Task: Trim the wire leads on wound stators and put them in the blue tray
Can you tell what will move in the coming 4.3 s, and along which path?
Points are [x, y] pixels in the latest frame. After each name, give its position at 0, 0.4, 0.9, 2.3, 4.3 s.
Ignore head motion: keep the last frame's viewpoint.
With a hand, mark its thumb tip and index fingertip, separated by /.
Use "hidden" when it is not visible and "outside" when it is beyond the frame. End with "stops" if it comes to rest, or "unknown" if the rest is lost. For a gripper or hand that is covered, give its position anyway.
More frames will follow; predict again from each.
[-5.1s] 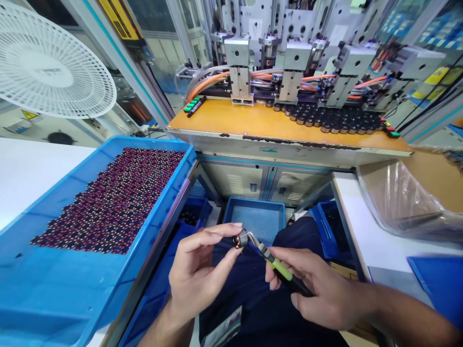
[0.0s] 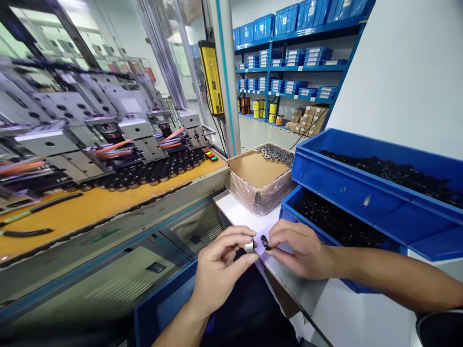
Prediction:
silver stator core: [249, 246] [266, 243] [262, 245] [262, 251] [246, 240]
black plastic end cap: [265, 242] [271, 242] [269, 245] [267, 252] [251, 240]
left hand: [257, 256]/[252, 240] [272, 254]/[271, 236] [270, 256]/[265, 232] [271, 265]/[264, 237] [256, 248]/[250, 232]
right hand: [267, 250]/[269, 250] [274, 247]/[273, 252] [275, 243]/[269, 239] [273, 255]/[267, 247] unknown

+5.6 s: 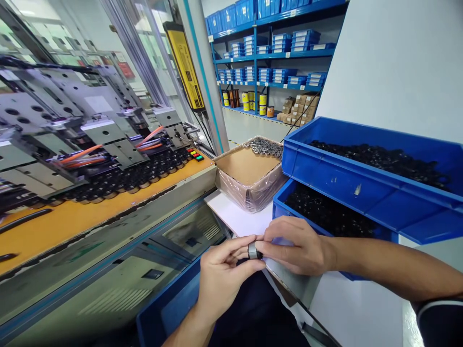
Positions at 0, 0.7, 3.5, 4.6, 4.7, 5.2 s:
left hand: [267, 263]/[257, 236] [266, 259]/[259, 242] [261, 155]/[259, 151] [247, 260]/[241, 241] [249, 259]/[244, 241] [253, 257]/[246, 238]

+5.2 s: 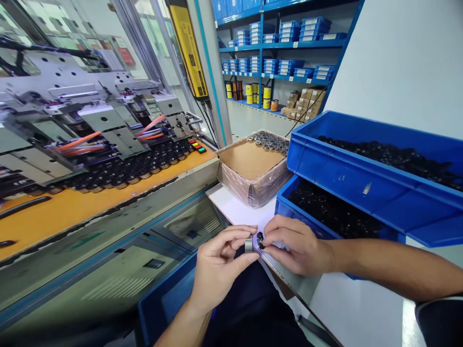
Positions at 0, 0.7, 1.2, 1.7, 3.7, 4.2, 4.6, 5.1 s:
silver stator core: [249, 245] [255, 247] [253, 249] [254, 250] [213, 250] [244, 253] [257, 244] [254, 251]
black plastic end cap: [260, 240] [261, 248] [259, 249] [260, 251] [218, 249] [238, 254] [252, 245] [250, 252]
black plastic top cap: hidden hidden hidden hidden hidden [260, 253] [265, 244] [262, 252]
left hand: [257, 254]/[251, 235] [266, 257]/[258, 234] [266, 262]/[257, 238] [268, 264]/[259, 239] [228, 262]/[216, 239] [256, 265]/[249, 240] [268, 257]/[262, 232] [268, 265]/[260, 237]
right hand: [266, 248]/[263, 249] [267, 246]/[260, 240] [265, 252]/[259, 245] [265, 253]/[261, 246] unknown

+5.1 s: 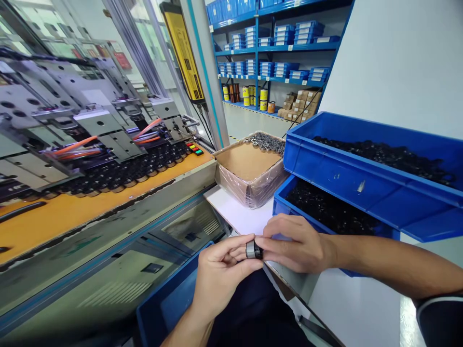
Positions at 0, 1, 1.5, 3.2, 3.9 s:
silver stator core: [250, 250] [260, 254] [258, 249] hidden hidden
black plastic top cap: [258, 251] [259, 248] [256, 241] hidden hidden
left hand: [265, 263]/[256, 236] [258, 259]/[261, 246] [251, 246]/[257, 230] [209, 150]/[208, 145] [267, 149]/[264, 146]
right hand: [265, 256]/[258, 247] [271, 256]/[260, 251] [269, 250]/[262, 244] [320, 207]/[313, 215] [317, 204]/[307, 210]

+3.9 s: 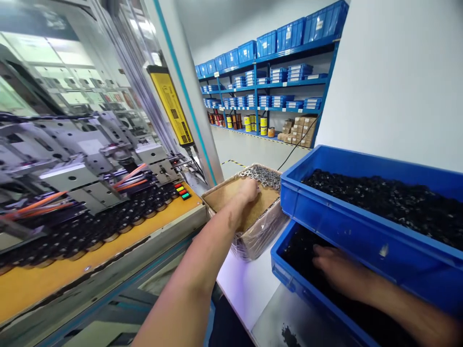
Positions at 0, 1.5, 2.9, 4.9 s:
left hand: [264, 188]/[261, 183] outside outside outside
right hand: [330, 265]/[318, 271] outside outside unknown

